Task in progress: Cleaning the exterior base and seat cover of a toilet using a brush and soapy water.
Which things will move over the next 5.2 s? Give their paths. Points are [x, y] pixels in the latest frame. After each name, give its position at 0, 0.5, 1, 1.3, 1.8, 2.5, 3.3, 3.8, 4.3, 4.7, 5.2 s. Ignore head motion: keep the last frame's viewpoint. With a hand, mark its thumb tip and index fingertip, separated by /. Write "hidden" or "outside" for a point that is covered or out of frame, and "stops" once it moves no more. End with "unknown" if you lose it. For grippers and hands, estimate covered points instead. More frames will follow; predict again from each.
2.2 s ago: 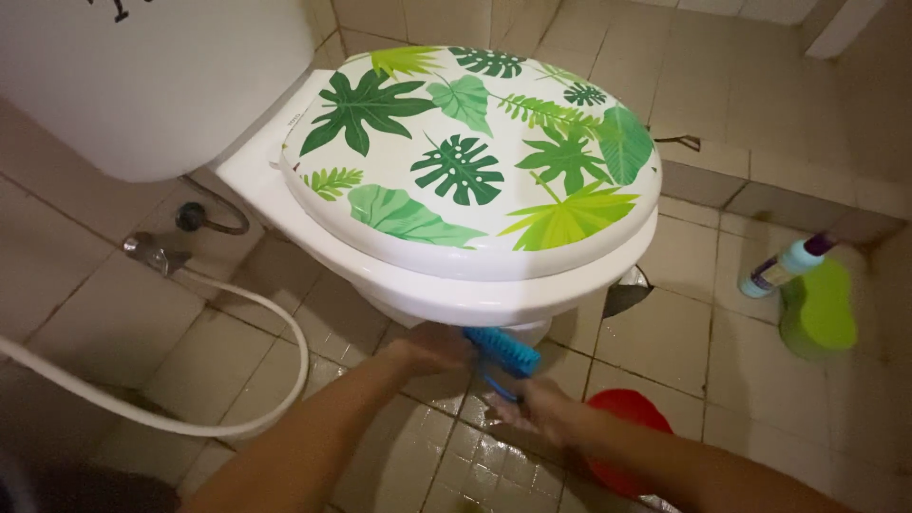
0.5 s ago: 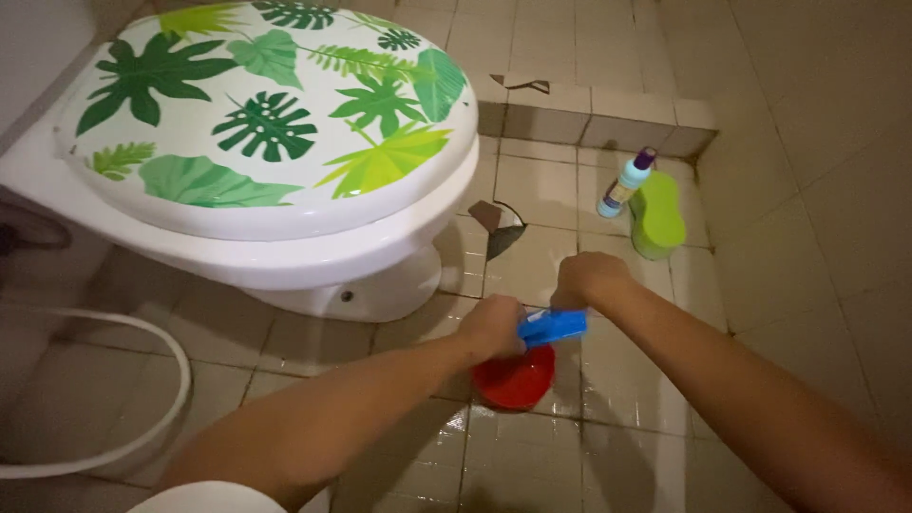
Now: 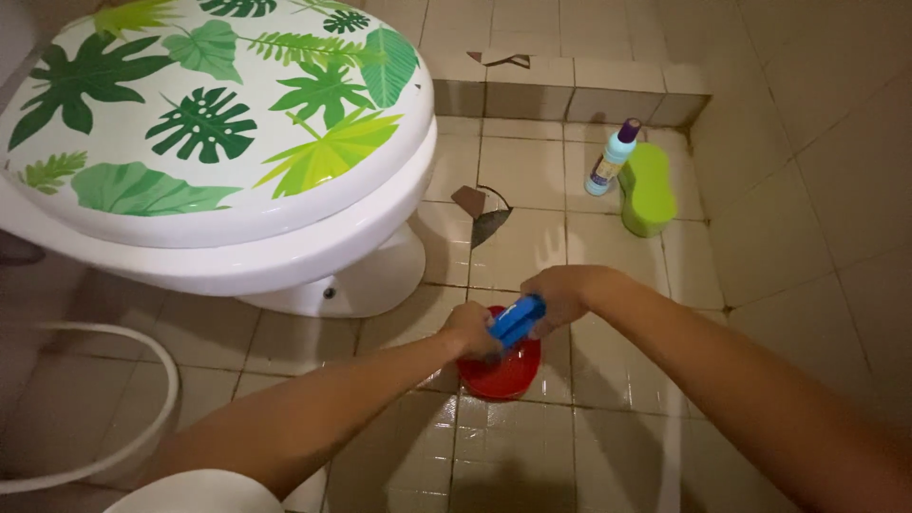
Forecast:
blue scrub brush: [516, 322] [506, 333] [506, 348] [503, 343] [506, 340] [566, 201] [302, 73] [219, 34] outside [187, 5] outside
left hand: [499, 354]/[485, 333] [498, 357]/[489, 344] [500, 364]/[490, 353] [501, 362]/[491, 353] [505, 357]/[494, 349] [519, 229]/[512, 218] [256, 94]/[251, 41] [192, 49]/[179, 1] outside outside outside
right hand: [533, 336]/[533, 309] [525, 338]/[524, 319] [525, 351]/[534, 329] [524, 341]/[533, 324] [518, 345]/[537, 323] [567, 176]/[569, 180] [325, 83]/[346, 31] [251, 78]/outside [208, 17]/outside [215, 40]/outside outside

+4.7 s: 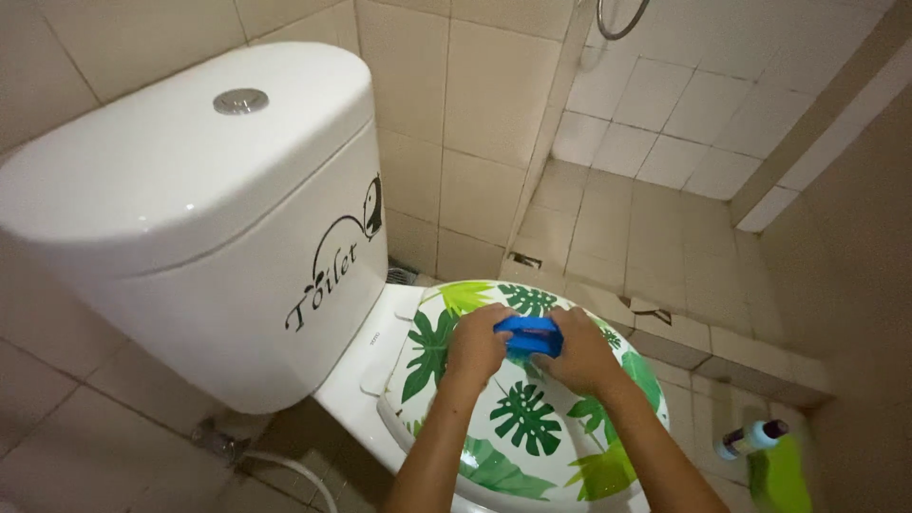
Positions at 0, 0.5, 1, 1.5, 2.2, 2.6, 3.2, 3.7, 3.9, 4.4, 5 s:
blue scrub brush: [529, 338] [539, 316] [500, 332] [447, 322] [434, 303] [446, 328] [512, 322] [554, 327] [565, 332] [590, 343] [628, 362]
left hand: [512, 333]/[513, 310] [523, 306]/[529, 290] [482, 340]/[478, 315] [428, 339]/[420, 315] [421, 324]/[414, 303] [441, 351]/[425, 331] [498, 343]/[489, 320] [540, 350]/[533, 325] [552, 355]/[544, 327] [578, 366]/[570, 336] [609, 381]/[610, 354]
right hand: [537, 360]/[548, 324] [554, 337]/[567, 302] [520, 354]/[513, 314] [455, 349]/[458, 304] [448, 323]/[455, 287] [447, 361]/[455, 300] [521, 341]/[513, 293] [569, 343]/[560, 304] [579, 350]/[572, 306] [601, 358]/[594, 314] [640, 378]/[644, 330]

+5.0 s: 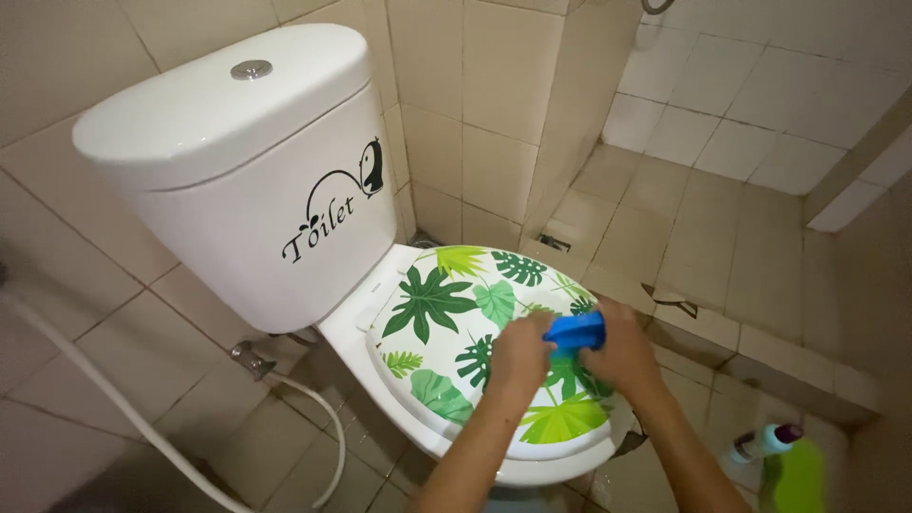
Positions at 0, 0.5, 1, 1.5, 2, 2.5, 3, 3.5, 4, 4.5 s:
blue scrub brush: [574, 333] [594, 318] [593, 305] [482, 268] [420, 262] [369, 272] [368, 266] [353, 278] [346, 300] [456, 320]
left hand: [550, 346]/[554, 322] [571, 329]/[576, 308] [565, 316]/[569, 300] [464, 286]/[458, 268] [396, 284]/[389, 265] [354, 297]/[345, 282] [347, 287]/[349, 285] [333, 303]/[340, 302] [320, 337]/[319, 320] [425, 327]/[431, 325]
right hand: [588, 351]/[599, 308] [602, 337]/[619, 298] [597, 315]/[611, 283] [496, 277]/[494, 241] [439, 277]/[429, 242] [376, 282]/[383, 251] [389, 268]/[379, 247] [361, 289]/[364, 260] [368, 290]/[368, 272] [469, 311]/[450, 290]

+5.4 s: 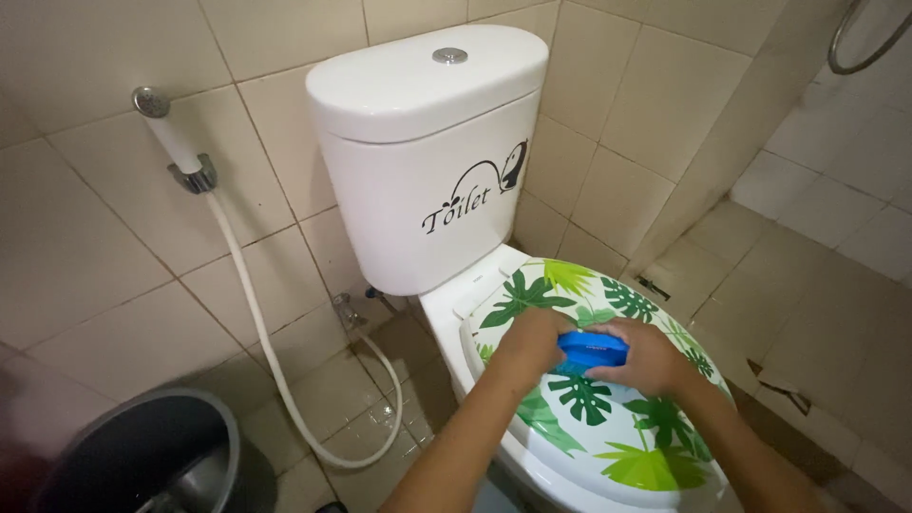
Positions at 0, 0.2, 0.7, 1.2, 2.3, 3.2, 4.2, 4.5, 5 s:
blue scrub brush: [590, 352] [602, 343] [629, 375] [644, 385] [598, 343] [565, 332] [594, 383] [599, 380] [637, 385]
left hand: [560, 353]/[572, 338] [570, 346]/[580, 325] [595, 375]/[610, 354] [610, 377]/[626, 358] [571, 343]/[580, 320] [533, 325]/[551, 309] [563, 386]/[577, 358] [568, 379]/[580, 356] [608, 383]/[622, 358]
right hand: [593, 379]/[586, 328] [595, 371]/[598, 328] [629, 408]/[629, 358] [646, 419]/[642, 371] [596, 374]/[606, 329] [565, 361]/[569, 318] [591, 413]/[596, 361] [594, 408]/[599, 356] [630, 413]/[641, 367]

